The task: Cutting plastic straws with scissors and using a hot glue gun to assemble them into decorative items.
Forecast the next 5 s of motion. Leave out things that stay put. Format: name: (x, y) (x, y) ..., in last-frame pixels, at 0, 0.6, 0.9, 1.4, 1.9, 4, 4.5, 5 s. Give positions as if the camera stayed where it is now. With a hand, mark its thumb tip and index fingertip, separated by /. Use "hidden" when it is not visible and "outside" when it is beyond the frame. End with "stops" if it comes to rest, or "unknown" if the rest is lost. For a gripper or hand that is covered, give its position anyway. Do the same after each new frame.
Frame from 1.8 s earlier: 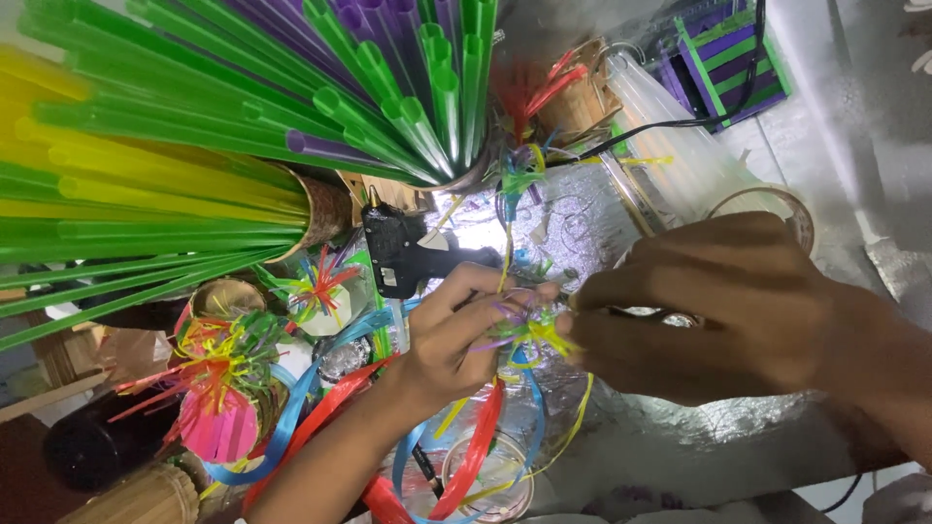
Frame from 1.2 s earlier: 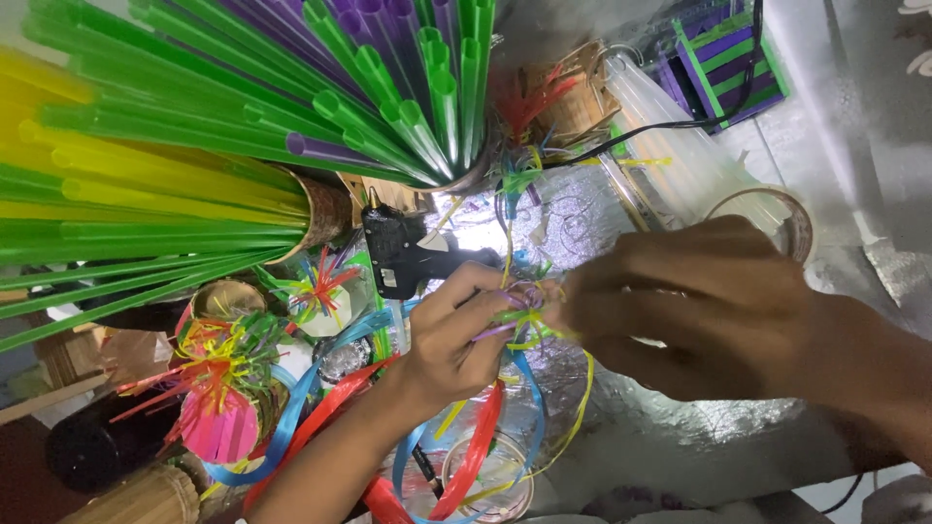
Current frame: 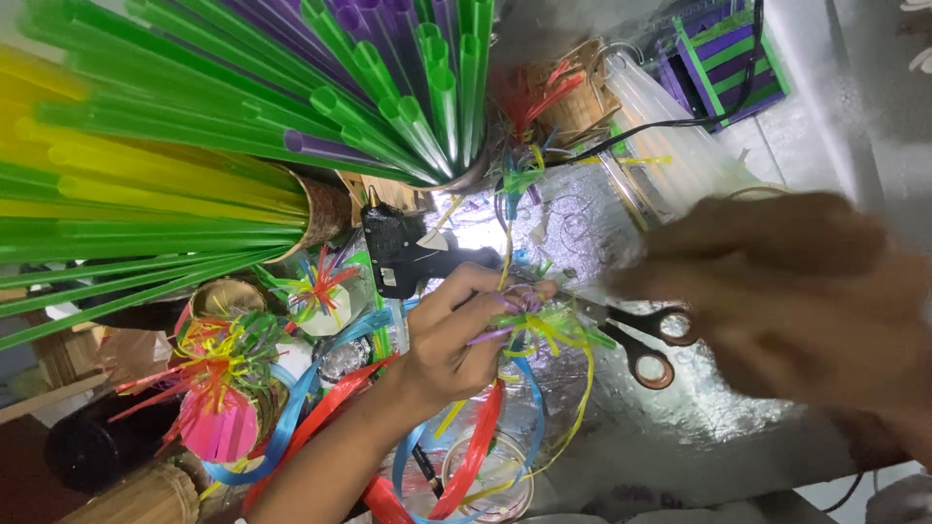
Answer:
multicolored fringed straw flower decoration: (530, 316) (532, 318) (529, 318) (538, 311) (544, 312) (456, 305) (409, 277) (502, 312)
left hand: (494, 309)/(527, 297) (503, 301)/(523, 305) (496, 299)/(520, 299) (514, 296)/(548, 292) (518, 302)/(546, 297) (463, 291)/(493, 277) (417, 315)/(433, 308) (478, 350)/(515, 328)
right hand: (679, 311)/(648, 307) (675, 313)/(631, 320) (588, 360)/(579, 349) (562, 353)/(568, 339) (553, 358)/(572, 328) (567, 265)/(570, 232) (622, 197)/(609, 201) (546, 299)/(516, 256)

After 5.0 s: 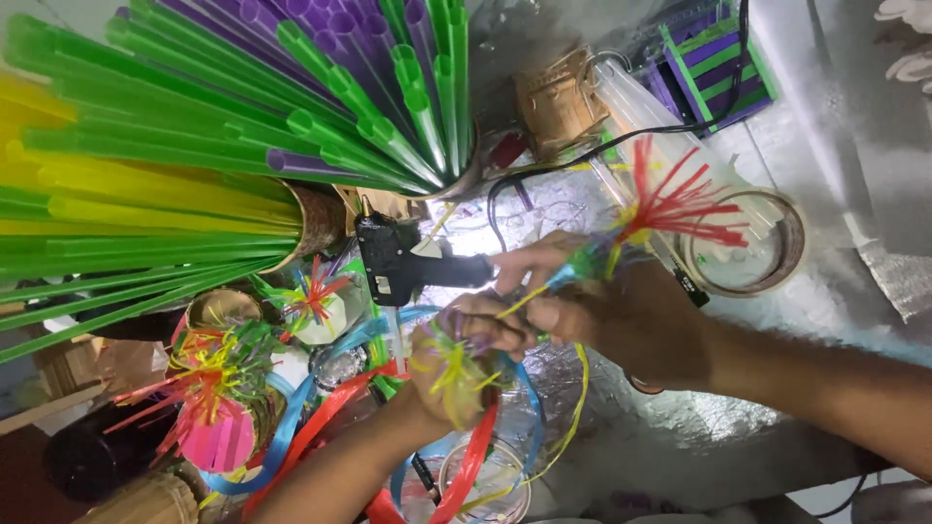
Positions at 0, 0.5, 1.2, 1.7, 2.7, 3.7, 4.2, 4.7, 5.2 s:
multicolored fringed straw flower decoration: (495, 319) (405, 312) (476, 306) (437, 306) (491, 334) (533, 334) (461, 296) (467, 287) (541, 319)
left hand: (472, 357)/(509, 335) (395, 342)/(420, 334) (458, 331)/(490, 329) (429, 345)/(456, 330) (502, 356)/(517, 302) (513, 315)/(539, 314) (475, 308)/(502, 303) (483, 316)/(510, 313) (524, 340)/(527, 321)
right hand: (538, 306)/(509, 263) (648, 172)/(647, 197) (533, 307)/(523, 289) (572, 261)/(567, 278) (575, 242)/(598, 250) (560, 256)/(581, 272) (599, 214)/(605, 218) (619, 170)/(638, 197) (592, 228)/(587, 234)

